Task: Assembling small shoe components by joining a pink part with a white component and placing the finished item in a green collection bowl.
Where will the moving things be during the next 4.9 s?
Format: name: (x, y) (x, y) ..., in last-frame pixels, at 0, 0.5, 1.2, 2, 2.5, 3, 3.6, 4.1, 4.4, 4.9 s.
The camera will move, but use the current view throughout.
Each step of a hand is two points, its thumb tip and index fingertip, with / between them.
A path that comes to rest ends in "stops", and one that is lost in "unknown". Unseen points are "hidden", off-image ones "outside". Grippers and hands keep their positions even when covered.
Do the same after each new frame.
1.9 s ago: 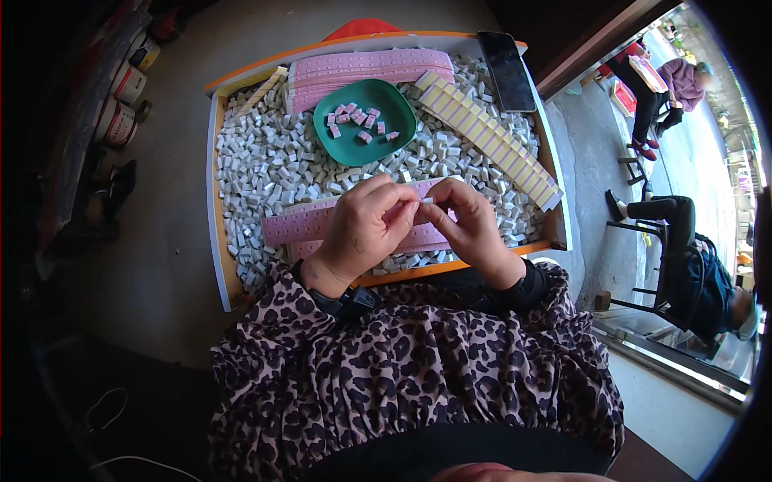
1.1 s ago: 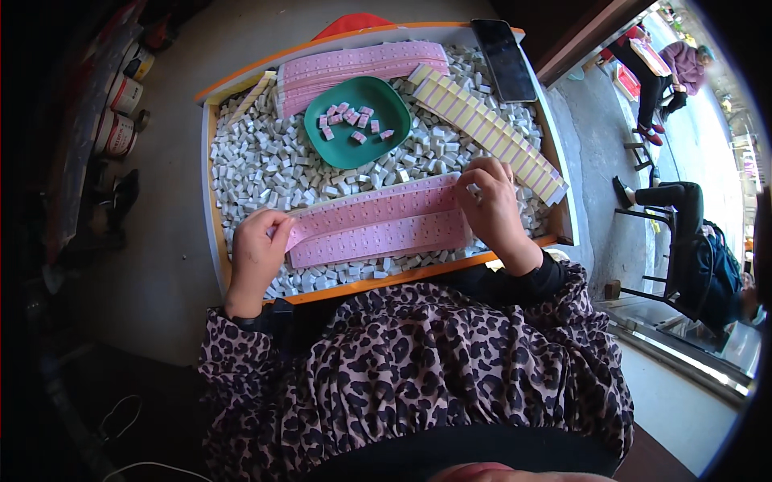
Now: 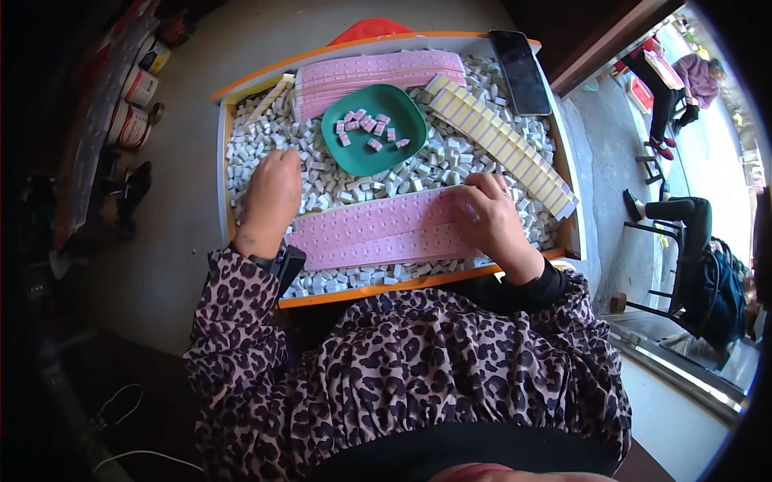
pink label strip: (380, 217) (363, 224) (367, 223) (366, 224) (360, 227) (362, 226) (355, 235) stops
small white block: hidden (432, 200) (435, 202) (434, 200) (424, 200) (430, 197) (431, 196) (426, 201) (424, 199) (416, 222)
left hand: (298, 169)/(296, 162) (432, 207)/(438, 195) (432, 206)/(439, 195) (433, 204)/(440, 194) (425, 203)/(436, 187) (430, 202)/(436, 189) (431, 205)/(438, 176) (415, 200)/(419, 190) (422, 206)/(423, 192) (412, 227)/(419, 216)
right hand: (461, 205)/(457, 191) (456, 207)/(451, 196) (458, 212)/(452, 196) (475, 220)/(472, 212) (441, 206)/(459, 208) (437, 204)/(455, 206) (427, 207)/(445, 195) (431, 206)/(440, 197) (431, 209)/(441, 200) (421, 230)/(434, 205)

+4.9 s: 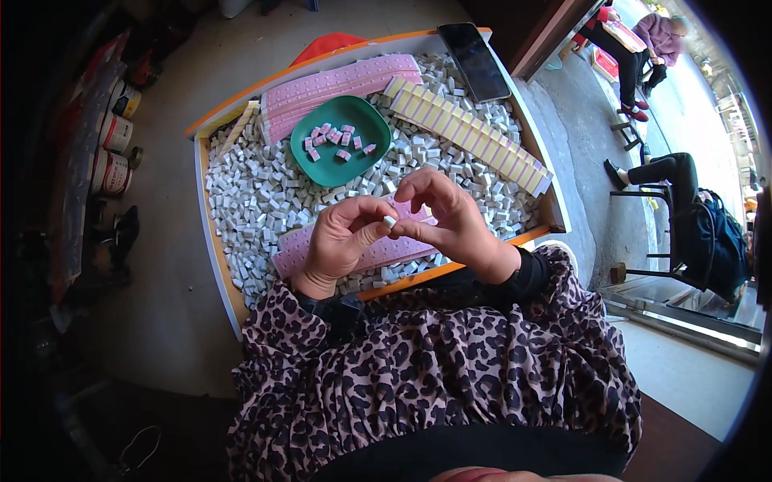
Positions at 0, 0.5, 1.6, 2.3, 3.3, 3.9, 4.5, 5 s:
pink label strip: (380, 245) (380, 245) (371, 221) (327, 237) (317, 243) (309, 246) stops
small white block: (390, 222) (391, 203) hidden hidden hidden hidden hidden hidden
small white block: hidden hidden hidden (390, 209) (378, 208) (377, 211) (383, 234) (311, 155)
left hand: (386, 227)/(392, 216) (391, 208)/(399, 200) (349, 211)/(344, 207) (390, 211)/(391, 193) (377, 213)/(386, 196) (373, 215)/(378, 188) (380, 238)/(392, 183) (332, 163)/(324, 132)
right hand: (396, 229)/(404, 202) (399, 218)/(406, 187) (421, 203)/(416, 191) (437, 220)/(434, 202) (388, 216)/(410, 207) (385, 218)/(402, 204) (378, 242)/(392, 208) (402, 204)/(419, 172)

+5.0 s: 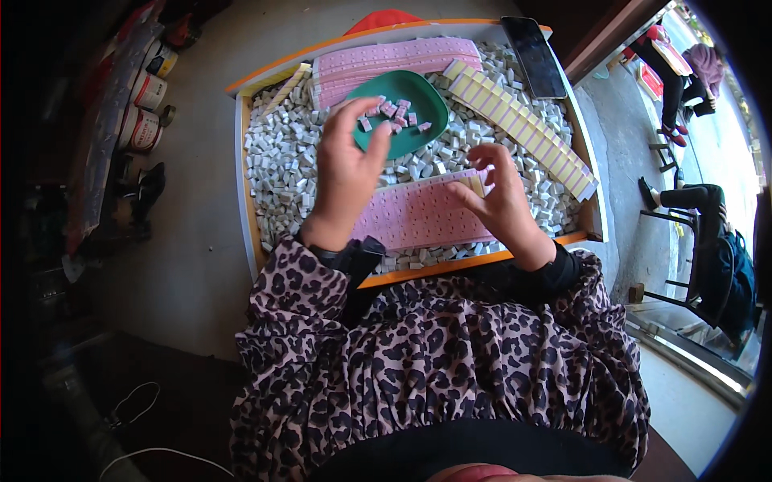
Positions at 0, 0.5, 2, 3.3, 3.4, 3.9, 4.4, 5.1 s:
pink label strip: (404, 200) (404, 201) (344, 220) stops
small white block: hidden (343, 155) (420, 181) (421, 189) (421, 193) (421, 193) (416, 193) (412, 208)
left hand: (387, 134)/(383, 101) (350, 161)/(348, 151) (422, 188)/(426, 170) (417, 199)/(425, 163) (419, 204)/(428, 160) (423, 205)/(420, 177) (419, 205)/(422, 179) (409, 212)/(414, 188)
right hand: (451, 186)/(472, 157) (466, 184)/(473, 169) (435, 185)/(437, 159) (421, 201)/(442, 187) (421, 201)/(439, 186) (434, 204)/(432, 188) (428, 193)/(427, 192) (419, 211)/(424, 205)

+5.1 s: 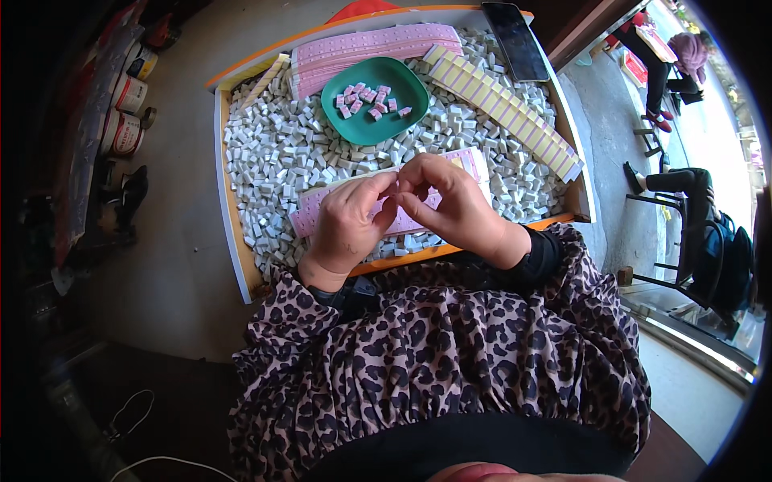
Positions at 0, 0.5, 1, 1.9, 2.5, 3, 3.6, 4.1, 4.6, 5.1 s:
pink label strip: (316, 205) (316, 205) (316, 205) (316, 205) (316, 205) (396, 181) (405, 181) (409, 187) (419, 199) (388, 199)
small white block: (394, 193) (395, 195) (391, 186) (390, 147) (334, 96) stops
left hand: (391, 197)/(395, 172) (388, 200)/(394, 179) (398, 200)/(391, 174) (395, 163)/(408, 147) (321, 153)/(314, 144) (365, 161)/(366, 154) (392, 176)/(403, 165) (396, 173)/(413, 156) (406, 191)/(399, 185) (282, 194)/(276, 196)
right hand: (402, 195)/(406, 188) (401, 195)/(406, 187) (403, 194)/(409, 187) (413, 181)/(423, 151) (442, 171)/(445, 157) (430, 180)/(427, 165) (433, 175)/(434, 165) (434, 178)/(433, 170) (436, 182)/(440, 178) (440, 160)/(442, 154)

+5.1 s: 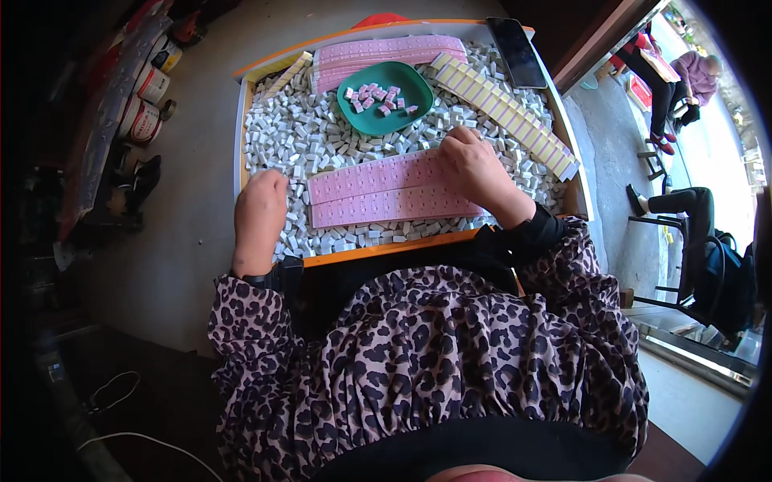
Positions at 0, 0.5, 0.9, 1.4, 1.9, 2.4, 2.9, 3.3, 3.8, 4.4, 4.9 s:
pink label strip: (388, 175) (359, 172) (351, 164) (350, 163) (349, 163) (350, 164) (344, 159) (341, 159) (341, 161) (381, 146) (381, 146)
small white block: hidden (417, 168) (413, 170) (413, 169) (412, 169) (411, 168) (411, 167) (409, 166) (412, 168) (414, 162) (392, 114)
left hand: (290, 180)/(284, 182) (419, 170)/(423, 161) stops
right hand: (442, 160)/(445, 154) (443, 172)/(439, 159) (444, 178)/(436, 163) (447, 188)/(435, 162) (447, 184)/(434, 159) (453, 190)/(437, 165) (431, 171)/(447, 166) (421, 171)/(441, 168) (420, 174)/(438, 167) (422, 171)/(427, 151) (449, 155)/(450, 136)

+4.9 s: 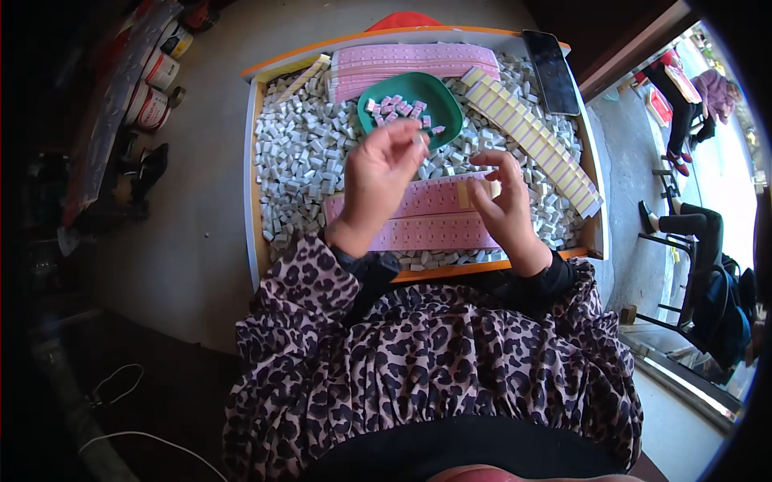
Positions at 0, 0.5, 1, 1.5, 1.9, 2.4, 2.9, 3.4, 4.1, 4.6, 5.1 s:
pink label strip: (425, 196) (425, 196) (369, 205) (364, 204) (365, 205) (364, 205) (362, 206) (362, 206) (362, 206) (412, 201) (426, 201)
small white block: hidden hidden (436, 192) (427, 184) (429, 188) (434, 188) (437, 196) (425, 189) (399, 140) stops
small white block: hidden hidden hidden hidden hidden hidden hidden hidden hidden (346, 159) (412, 191)
left hand: (423, 147)/(418, 134) (337, 167)/(323, 164) (441, 195)/(439, 187) (430, 187)/(432, 175) (432, 193)/(438, 175) (433, 194)/(440, 177) (435, 204)/(446, 174) (431, 194)/(435, 181) (352, 169)/(340, 167) (347, 160)/(341, 160) (422, 192)/(419, 191)
right hand: (474, 182)/(477, 163) (482, 186)/(483, 171) (456, 192)/(453, 179) (465, 209)/(462, 198) (457, 191)/(471, 186) (444, 195)/(463, 188) (435, 205)/(449, 191) (447, 200)/(451, 181) (461, 191)/(465, 168) (446, 194)/(444, 181) (452, 204)/(444, 193)

